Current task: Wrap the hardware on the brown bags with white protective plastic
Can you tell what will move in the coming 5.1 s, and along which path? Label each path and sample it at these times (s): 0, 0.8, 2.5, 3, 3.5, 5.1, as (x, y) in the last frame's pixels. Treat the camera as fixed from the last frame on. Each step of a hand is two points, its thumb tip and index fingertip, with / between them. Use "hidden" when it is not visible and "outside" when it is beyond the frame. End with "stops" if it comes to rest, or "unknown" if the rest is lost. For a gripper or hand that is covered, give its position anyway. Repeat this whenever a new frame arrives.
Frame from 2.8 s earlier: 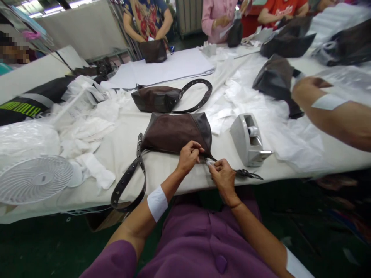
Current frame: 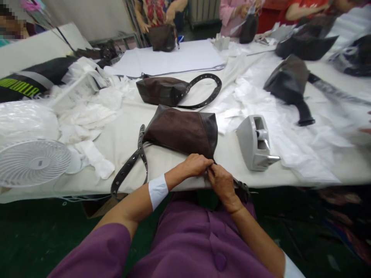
brown leather bag with studded strap: (182, 131) (175, 134) hidden (130, 124) (169, 123) (168, 121)
short white plastic sleeve: (208, 171) (201, 188) (169, 120) stops
left hand: (206, 168)/(209, 169) (180, 183)/(184, 176) unknown
right hand: (211, 169)/(209, 170) (199, 161)/(202, 163) (207, 134)/(204, 127) unknown

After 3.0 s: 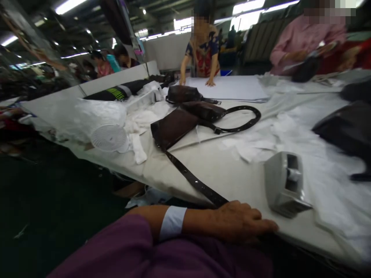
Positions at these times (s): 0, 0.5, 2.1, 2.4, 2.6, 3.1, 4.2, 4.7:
brown leather bag with studded strap: (175, 127) (189, 131) (198, 131) (183, 130) (171, 130) (181, 133) (188, 134) (191, 135)
long translucent plastic sleeve: hidden hidden hidden hidden (326, 266) outside outside outside
left hand: (260, 242)/(277, 226) outside (250, 191)/(247, 189) (283, 238)/(291, 217) (323, 271)/(313, 242) outside/(354, 272) outside/(353, 267) outside/(352, 267)

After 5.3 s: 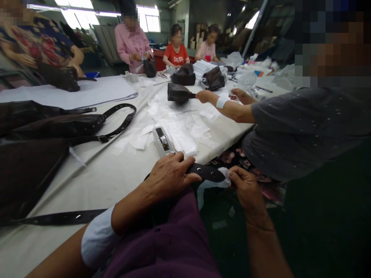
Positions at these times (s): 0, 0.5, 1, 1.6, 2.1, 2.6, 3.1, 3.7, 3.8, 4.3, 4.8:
brown leather bag with studded strap: (29, 176) (25, 177) (26, 177) (24, 177) (25, 176) (22, 179) (20, 177) outside outside outside outside
long translucent plastic sleeve: (213, 184) (219, 189) (216, 195) (217, 192) (209, 186) (209, 187) (212, 189) (191, 187) (189, 187) (181, 187) (182, 186)
left hand: (200, 176)/(193, 162) (200, 173)/(193, 160) (197, 174)/(190, 160) (198, 177)/(193, 164) (198, 176)/(191, 165) (189, 172)/(186, 160) (184, 170)/(181, 157) (188, 173)/(187, 174) stops
right hand: (228, 172)/(229, 179) (225, 175)/(227, 182) (225, 174)/(226, 182) (223, 174)/(224, 181) (218, 176)/(223, 166) (215, 175)/(215, 163) (215, 174)/(215, 164) (193, 173)/(197, 157) (192, 174)/(195, 157) (189, 172)/(180, 171) (191, 170)/(189, 172)

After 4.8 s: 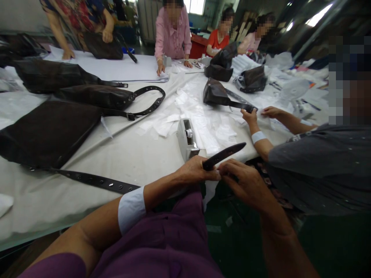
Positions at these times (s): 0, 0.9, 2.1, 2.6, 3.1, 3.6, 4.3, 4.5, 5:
brown leather bag with studded strap: (49, 133) (52, 133) (44, 132) (44, 132) (44, 132) (46, 133) (55, 130) (54, 130) (70, 133)
brown leather bag with looped strap: (97, 97) (97, 97) (104, 93) (142, 72) (196, 59) stops
long translucent plastic sleeve: (210, 189) (220, 190) hidden hidden hidden (230, 209) (224, 223) (222, 208) (201, 215)
left hand: (222, 178)/(215, 177) (214, 166)/(201, 153) (116, 101)/(113, 87) (144, 61)/(143, 57) (184, 134)/(194, 132) (201, 181)/(193, 180) (212, 198)/(213, 188) (182, 193)/(179, 189) (179, 198)/(180, 191)
right hand: (224, 175)/(222, 177) (235, 177)/(231, 179) unknown

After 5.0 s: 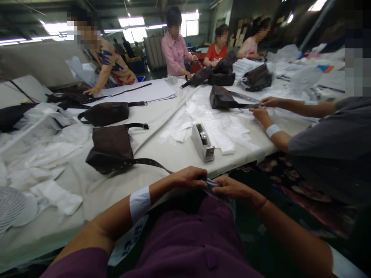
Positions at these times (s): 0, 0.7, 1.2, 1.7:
brown leather bag with studded strap: (111, 147) (125, 151) (125, 151) (124, 155)
long translucent plastic sleeve: (223, 197) (204, 200) (192, 190) (178, 186)
left hand: (202, 184)/(202, 180) (172, 171)/(179, 167) (149, 159)/(149, 162) (140, 175)/(141, 170)
right hand: (214, 191)/(216, 195) (175, 176)/(181, 179) (166, 171)/(172, 176) unknown

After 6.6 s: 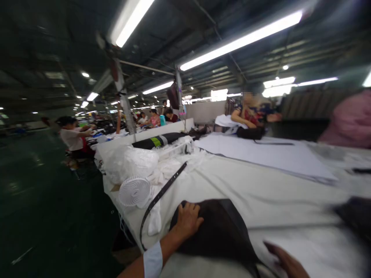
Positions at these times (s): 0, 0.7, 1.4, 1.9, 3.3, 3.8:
brown leather bag with studded strap: (212, 229) (201, 225) stops
left hand: (199, 217)/(197, 208) outside outside outside unknown
right hand: (269, 243)/(266, 240) outside/(302, 270) outside outside unknown

